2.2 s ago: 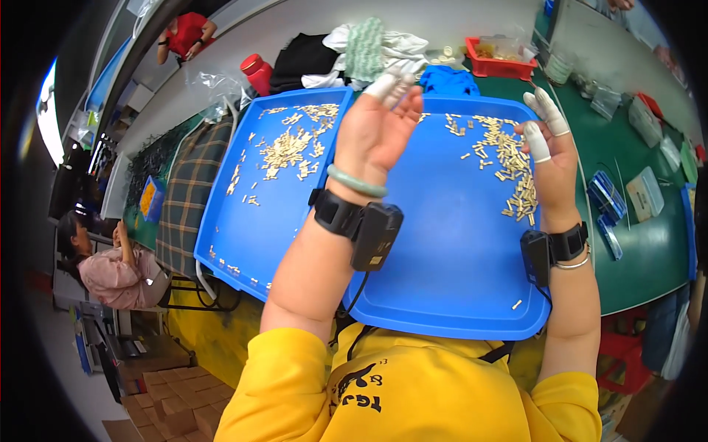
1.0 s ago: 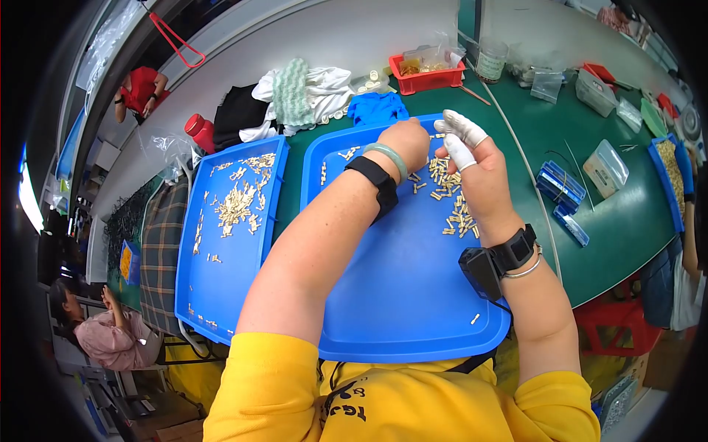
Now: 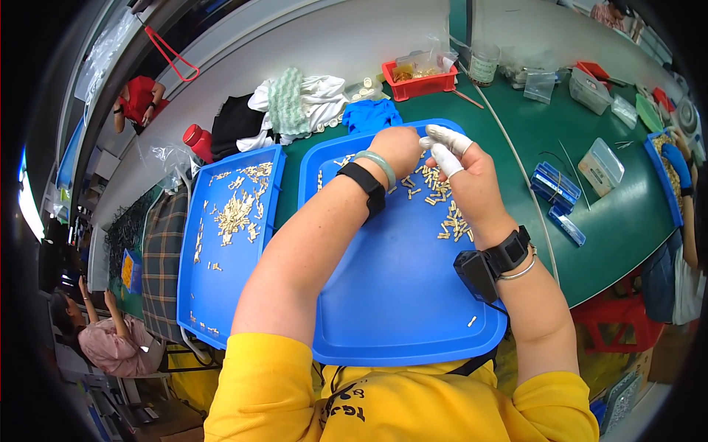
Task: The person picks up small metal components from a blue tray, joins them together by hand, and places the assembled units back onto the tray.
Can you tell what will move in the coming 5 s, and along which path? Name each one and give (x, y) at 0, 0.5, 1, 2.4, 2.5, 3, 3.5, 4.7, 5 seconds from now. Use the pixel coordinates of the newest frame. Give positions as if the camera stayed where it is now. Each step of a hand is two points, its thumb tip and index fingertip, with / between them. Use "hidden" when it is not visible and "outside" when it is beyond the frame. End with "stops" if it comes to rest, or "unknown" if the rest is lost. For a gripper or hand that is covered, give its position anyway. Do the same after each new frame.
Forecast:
bunch of small brass components: hidden hidden (410, 139) (406, 204) (407, 208) (401, 208) (396, 208) (221, 189) (191, 223)
left hand: (412, 155)/(413, 151) (414, 154)/(415, 150) (407, 147)/(408, 141) (393, 198)/(409, 197) (392, 202)/(409, 202) (399, 214)/(411, 212) (404, 218)/(409, 200) (216, 192)/(214, 174) (183, 231)/(177, 215)
right hand: (435, 148)/(427, 129) (433, 148)/(425, 130) (437, 146)/(431, 127) (399, 215)/(386, 185) (398, 216)/(385, 188) (398, 223)/(380, 194) (404, 211)/(386, 160) (408, 205)/(393, 155) (413, 197)/(394, 153)

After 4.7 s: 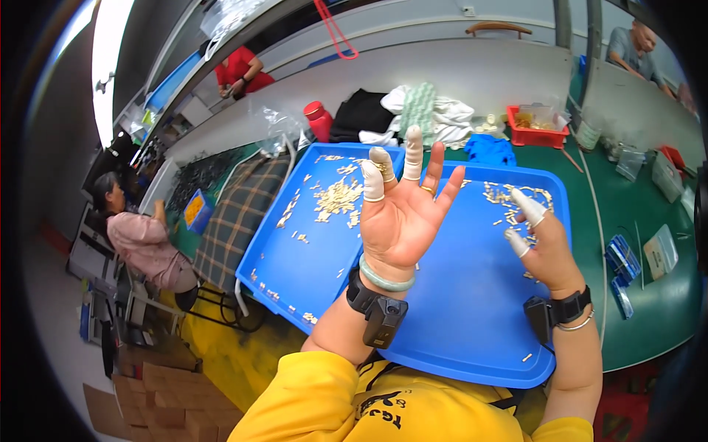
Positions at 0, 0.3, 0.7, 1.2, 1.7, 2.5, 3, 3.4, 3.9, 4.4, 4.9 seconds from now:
bunch of small brass components: (379, 168) (335, 186) (333, 191) hidden hidden hidden hidden hidden hidden hidden hidden
bunch of small brass components: hidden hidden hidden hidden hidden hidden hidden hidden hidden (514, 213) (503, 231)
left hand: (372, 169)/(378, 152) (322, 190)/(324, 173) (319, 194)/(323, 179) (396, 146)/(413, 138) (472, 193)/(474, 190) (484, 200)/(485, 200) (479, 205)/(479, 203) (488, 207)/(489, 206) (491, 203)/(492, 201) (509, 224)/(508, 225) (507, 239)/(510, 243)
right hand: (510, 238)/(513, 192) (514, 233)/(513, 190) (517, 234)/(516, 191) (525, 213)/(536, 174) (524, 216)/(532, 179) (505, 212)/(509, 182) (506, 212)/(508, 184) (509, 214)/(509, 189) (512, 218)/(512, 193) (518, 221)/(518, 192) (510, 237)/(502, 223)

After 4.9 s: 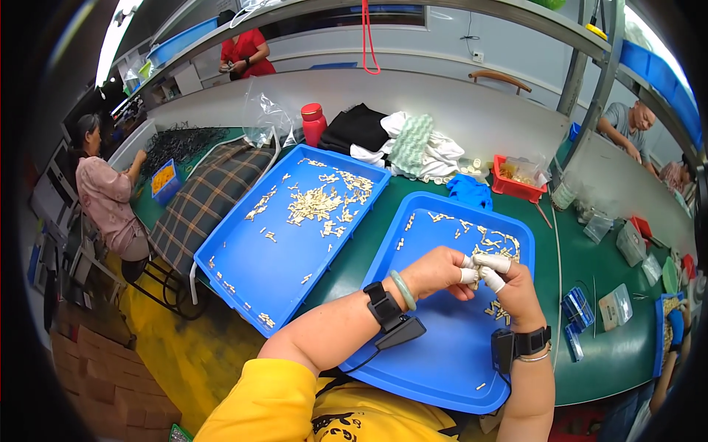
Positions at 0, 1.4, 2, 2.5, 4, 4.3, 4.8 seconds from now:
bunch of small brass components: (476, 269) (473, 260) (475, 269) hidden (474, 277) (473, 276) (418, 211)
left hand: (478, 276)/(479, 280) (467, 255)/(476, 257) (471, 264)/(480, 271) (472, 264)/(481, 272) (474, 285)/(488, 272) (477, 283)/(491, 269) (416, 204)/(435, 192)
right hand: (481, 275)/(476, 261) (478, 271)/(478, 259) (478, 274)/(476, 257) (474, 275)/(475, 256) (473, 277)/(484, 239) stops

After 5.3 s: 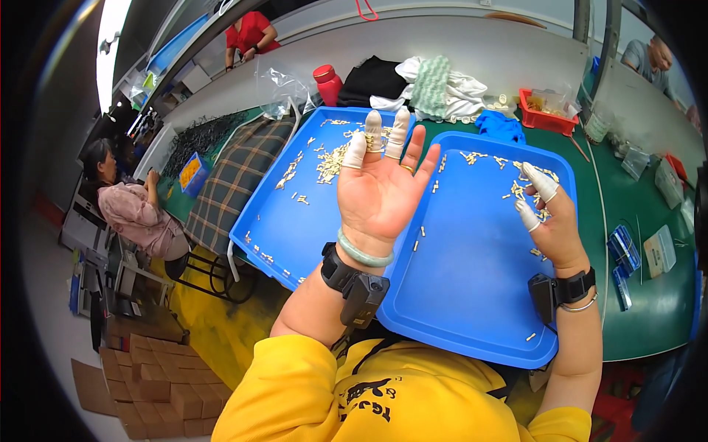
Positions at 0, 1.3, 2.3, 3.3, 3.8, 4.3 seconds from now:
bunch of small brass components: hidden hidden (511, 163) (521, 199) stops
left hand: (359, 134)/(373, 113) (465, 159)/(460, 158) (510, 162)/(512, 167) (514, 190)/(520, 193) (521, 205)/(526, 202) (523, 214)/(535, 201)
right hand: (521, 206)/(525, 166) (519, 201)/(518, 173) (526, 188)/(527, 166) (514, 207)/(515, 181) (516, 211)/(519, 175) (521, 205)/(533, 159)

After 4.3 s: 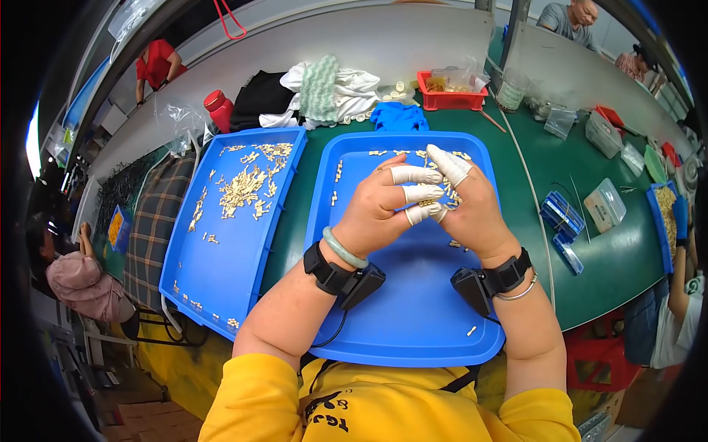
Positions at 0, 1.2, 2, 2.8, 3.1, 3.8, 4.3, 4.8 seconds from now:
bunch of small brass components: (427, 202) hidden (281, 161) hidden hidden hidden hidden hidden
left hand: (430, 211)/(440, 196) (403, 177)/(419, 161) (270, 157)/(275, 137) (332, 151)/(331, 137) (371, 163)/(369, 153) (367, 162)/(363, 158) (367, 169)/(361, 163) (376, 156)/(372, 152)
right hand: (429, 200)/(430, 150) (432, 193)/(431, 151) (436, 190)/(431, 153) (437, 188)/(432, 152) (431, 190)/(427, 157) (429, 192)/(422, 164) (428, 194)/(422, 168) (427, 194)/(421, 174)

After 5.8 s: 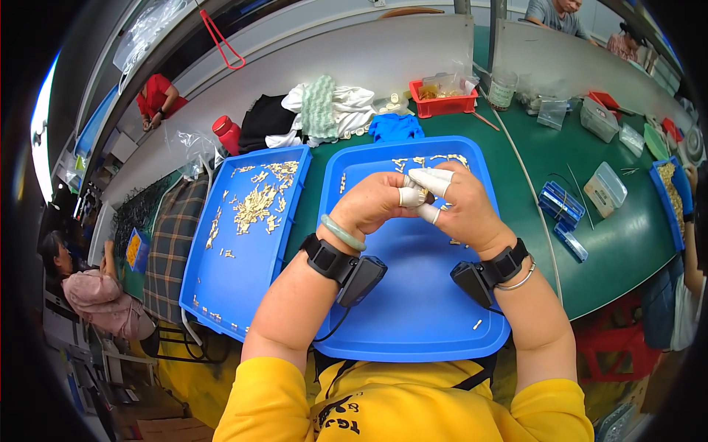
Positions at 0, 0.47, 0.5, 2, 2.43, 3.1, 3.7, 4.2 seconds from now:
bunch of small brass components: (424, 193) hidden hidden (419, 212) (416, 205) (238, 194) hidden hidden
left hand: (423, 192)/(429, 191) (417, 211)/(428, 207) (417, 213)/(428, 208) (422, 217)/(433, 197) (414, 211)/(425, 194) (234, 196)/(226, 181) (308, 142)/(319, 131) (395, 174)/(395, 159)
right hand: (419, 207)/(413, 175) (417, 220)/(403, 196) (417, 220)/(403, 194) (425, 209)/(420, 165) (422, 207)/(415, 165) (430, 201)/(418, 158) (437, 182)/(432, 146) (430, 190)/(425, 159)

